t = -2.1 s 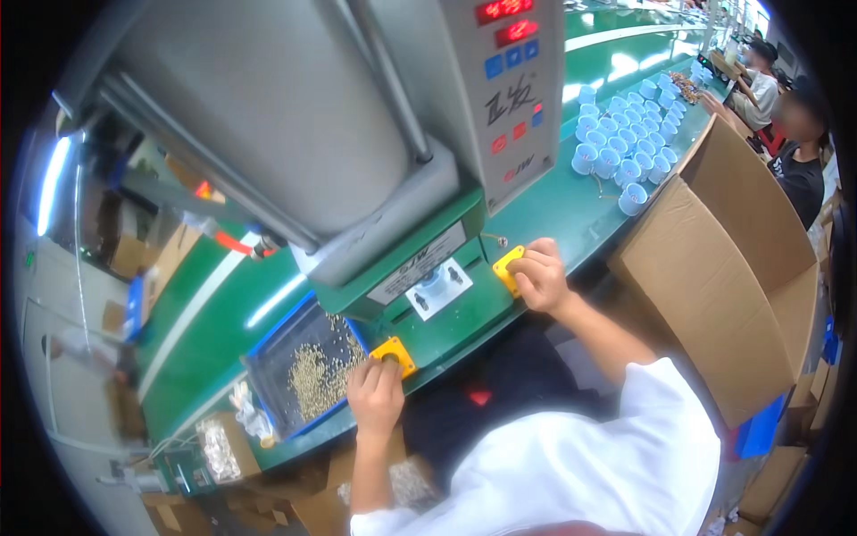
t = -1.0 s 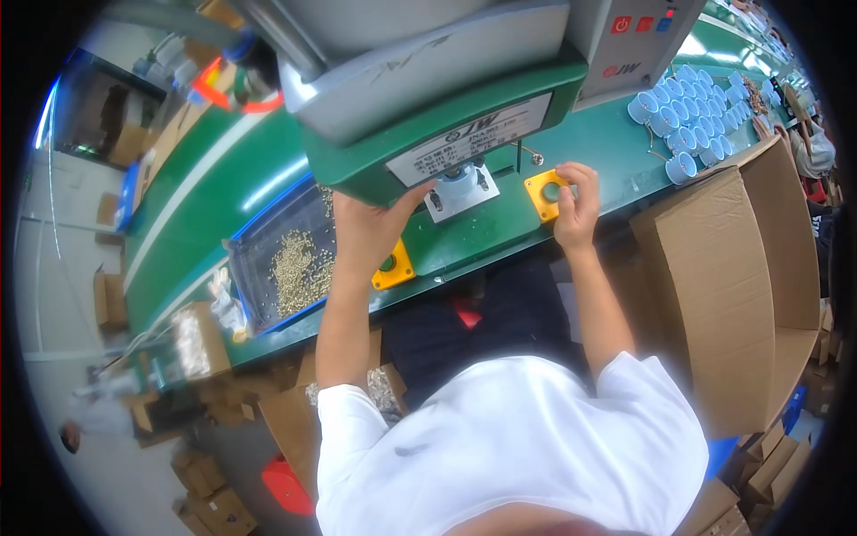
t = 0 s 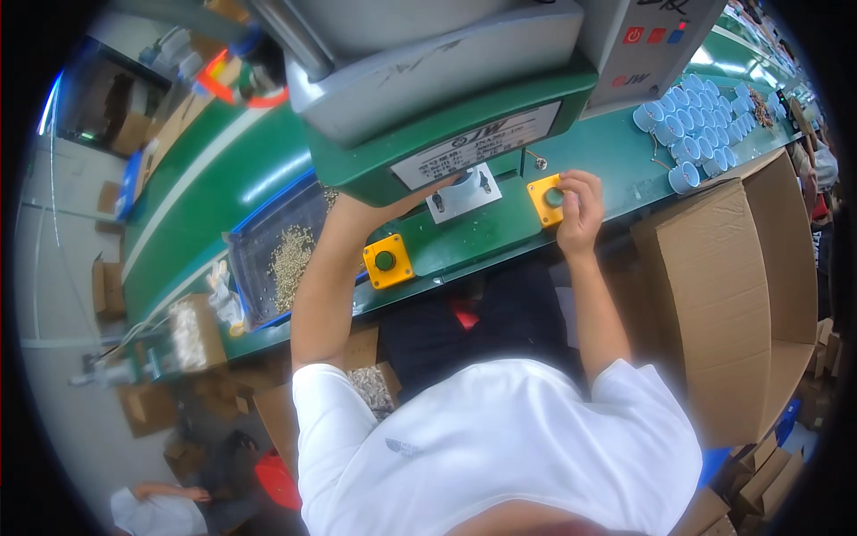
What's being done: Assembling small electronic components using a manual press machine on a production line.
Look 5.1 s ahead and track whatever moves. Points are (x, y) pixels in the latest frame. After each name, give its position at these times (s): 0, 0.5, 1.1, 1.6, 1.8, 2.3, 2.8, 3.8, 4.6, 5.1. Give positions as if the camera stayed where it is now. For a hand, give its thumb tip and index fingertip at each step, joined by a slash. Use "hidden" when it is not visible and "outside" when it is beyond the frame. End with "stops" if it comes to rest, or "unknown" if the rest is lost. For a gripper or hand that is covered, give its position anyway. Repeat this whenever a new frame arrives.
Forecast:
light blue plastic cup housing: hidden hidden hidden hidden hidden hidden hidden hidden (474, 183) (452, 175)
left hand: (453, 167)/(448, 153) (393, 242)/(385, 230) (316, 263)/(303, 259) (317, 255)/(311, 253) (316, 246)/(311, 241) (306, 252)/(303, 247) (305, 252)/(302, 248) (307, 261)/(303, 258) (312, 251)/(308, 252) (321, 240)/(319, 240)
right hand: (568, 191)/(562, 182) (561, 195)/(558, 188) (573, 196)/(567, 187) (568, 193)/(566, 185) (571, 194)/(567, 187) (559, 199)/(561, 192) (543, 202)/(551, 185) (638, 116)/(654, 107) (459, 200)/(485, 153) (479, 163)/(502, 124)

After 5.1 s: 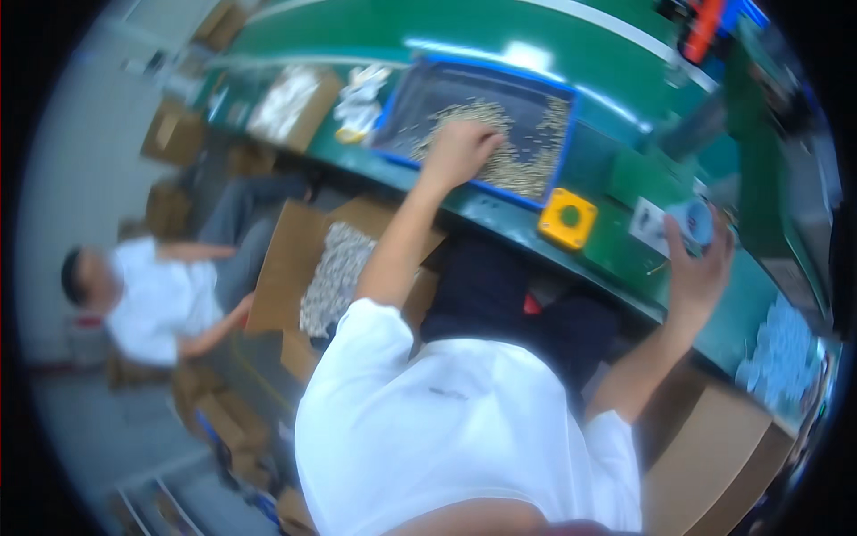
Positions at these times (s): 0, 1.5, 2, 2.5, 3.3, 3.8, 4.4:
left hand: (497, 141)/(492, 138) (606, 219)/(608, 207) (610, 229)/(610, 221) (657, 203)/(663, 185) (621, 205)/(622, 193) (622, 249)/(628, 239) (614, 252)/(623, 250)
right hand: (679, 222)/(711, 215) (703, 297)/(711, 286) (704, 309)/(709, 301) (693, 301)/(696, 293) stops

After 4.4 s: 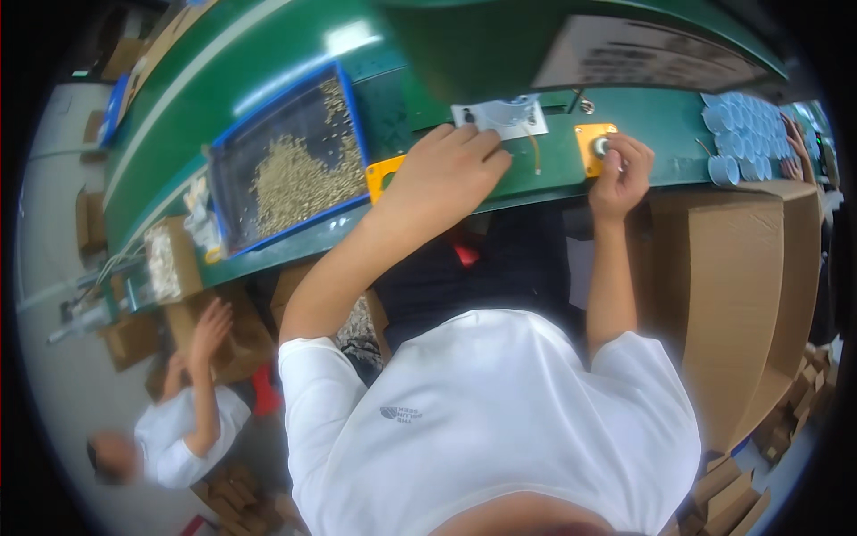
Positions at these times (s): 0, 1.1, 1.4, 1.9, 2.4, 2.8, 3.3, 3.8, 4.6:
left hand: (482, 172)/(491, 163) (406, 187)/(410, 177) (354, 243)/(354, 239) (323, 170)/(317, 156) (337, 150)/(333, 147) (335, 148)/(333, 136) (476, 78)/(473, 49) (521, 86)/(516, 47) (475, 110)/(474, 88)

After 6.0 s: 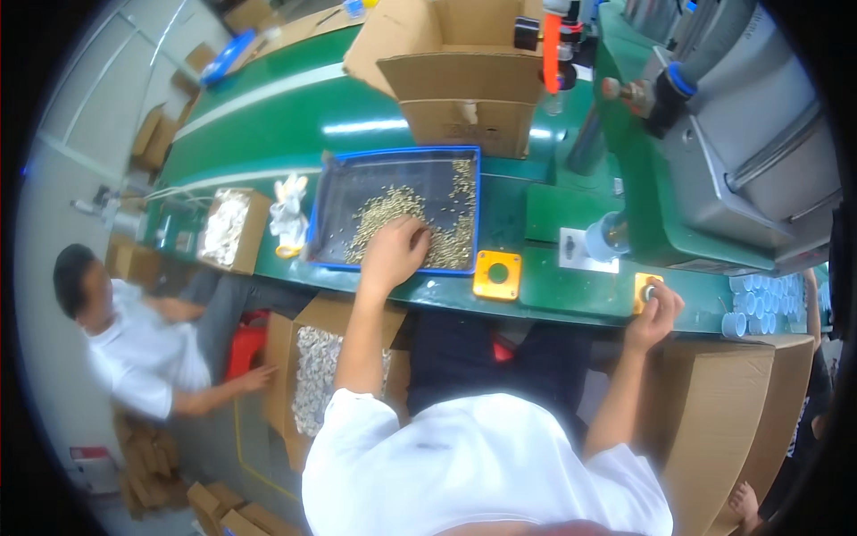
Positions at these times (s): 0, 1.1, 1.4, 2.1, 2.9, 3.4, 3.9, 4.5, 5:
light blue plastic cup housing: (605, 237) (622, 243) (705, 269) hidden hidden hidden hidden (814, 269) (814, 269)
light blue plastic cup housing: (734, 324) (734, 324) (734, 324) (734, 324) (715, 287) (624, 256) (627, 265) (641, 257) (641, 257)
left hand: (423, 234)/(421, 231) (417, 224)/(411, 224) (407, 231)/(401, 230) (406, 230)/(401, 225) (406, 237)/(403, 234) (419, 237)/(415, 234) (411, 233)/(407, 233) (465, 265)/(465, 257) (435, 227)/(431, 219)
right hand: (650, 297)/(652, 284) (579, 233)/(620, 206) (660, 249)/(698, 231) (670, 279)/(679, 268) (702, 299)/(714, 298) (590, 256)/(634, 231) (583, 256)/(617, 232) (631, 288)/(637, 285) (646, 283)/(652, 272)

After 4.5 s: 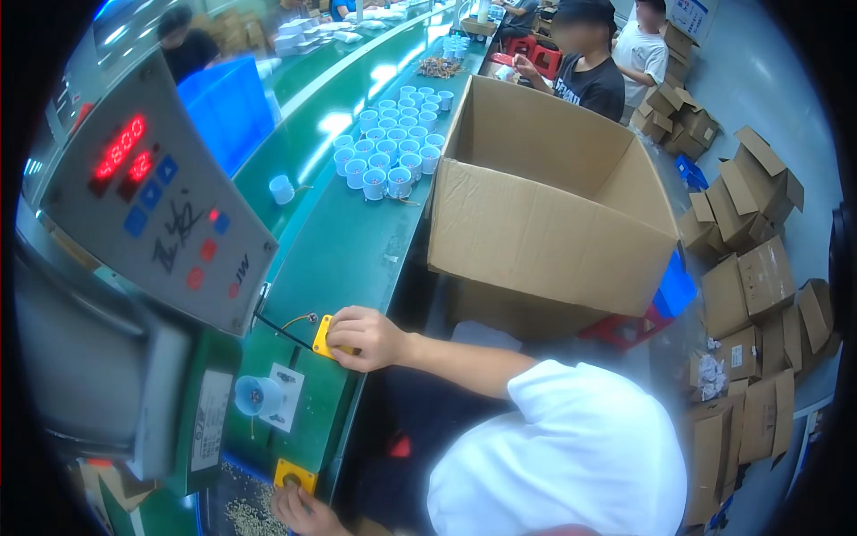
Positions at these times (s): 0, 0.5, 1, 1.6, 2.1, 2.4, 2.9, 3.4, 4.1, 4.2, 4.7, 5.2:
left hand: (295, 487)/(288, 483) (261, 497)/(254, 496) (263, 493)/(257, 491) (262, 491)/(257, 489) (240, 399)/(225, 393) (256, 393)/(246, 388) (259, 391)/(254, 388) (261, 395)/(257, 394) (263, 396)/(254, 392) (263, 394)/(256, 389) (252, 373)/(241, 339) (265, 405)/(257, 382)
right hand: (334, 349)/(331, 342) (335, 328)/(326, 318) (340, 325)/(333, 317) (344, 327)/(335, 317) (341, 331)/(334, 323) (340, 331)/(336, 324) (339, 331)/(336, 325) (343, 329)/(338, 324) (345, 327)/(340, 323) (346, 325)/(341, 320) (353, 313)/(346, 311) (352, 302)/(344, 300)

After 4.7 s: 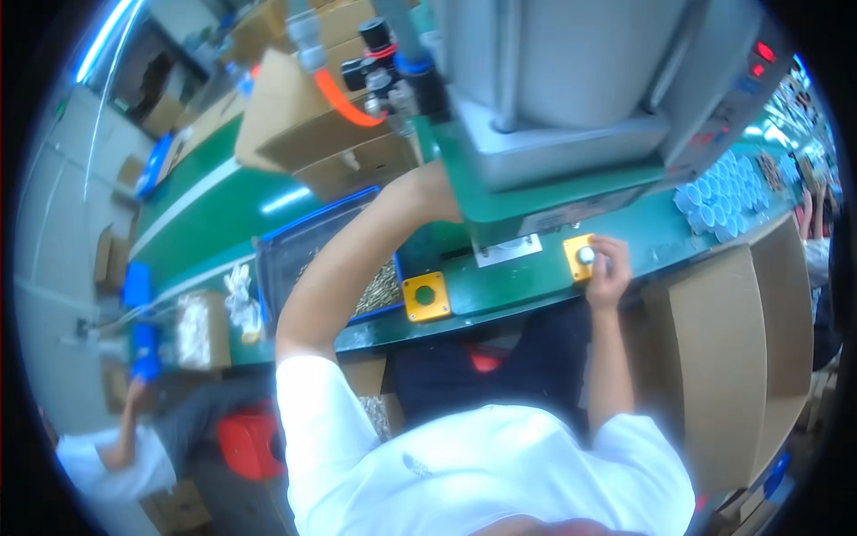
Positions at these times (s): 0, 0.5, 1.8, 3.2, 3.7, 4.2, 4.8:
light blue plastic cup housing: (686, 194) (686, 194) (686, 194) (686, 194) (684, 191) (519, 235) (500, 232)
left hand: (504, 201)/(523, 173) (492, 232)/(499, 211) (348, 285)/(347, 281) (344, 289)/(341, 283) (342, 290)/(338, 284) (352, 286)/(349, 281) (354, 285)/(349, 281)
right hand: (598, 252)/(593, 245) (602, 245)/(597, 236) (583, 254)/(584, 239) (585, 141)/(611, 125) (672, 185)/(684, 177) (513, 250)/(546, 208) (487, 239)/(508, 197)

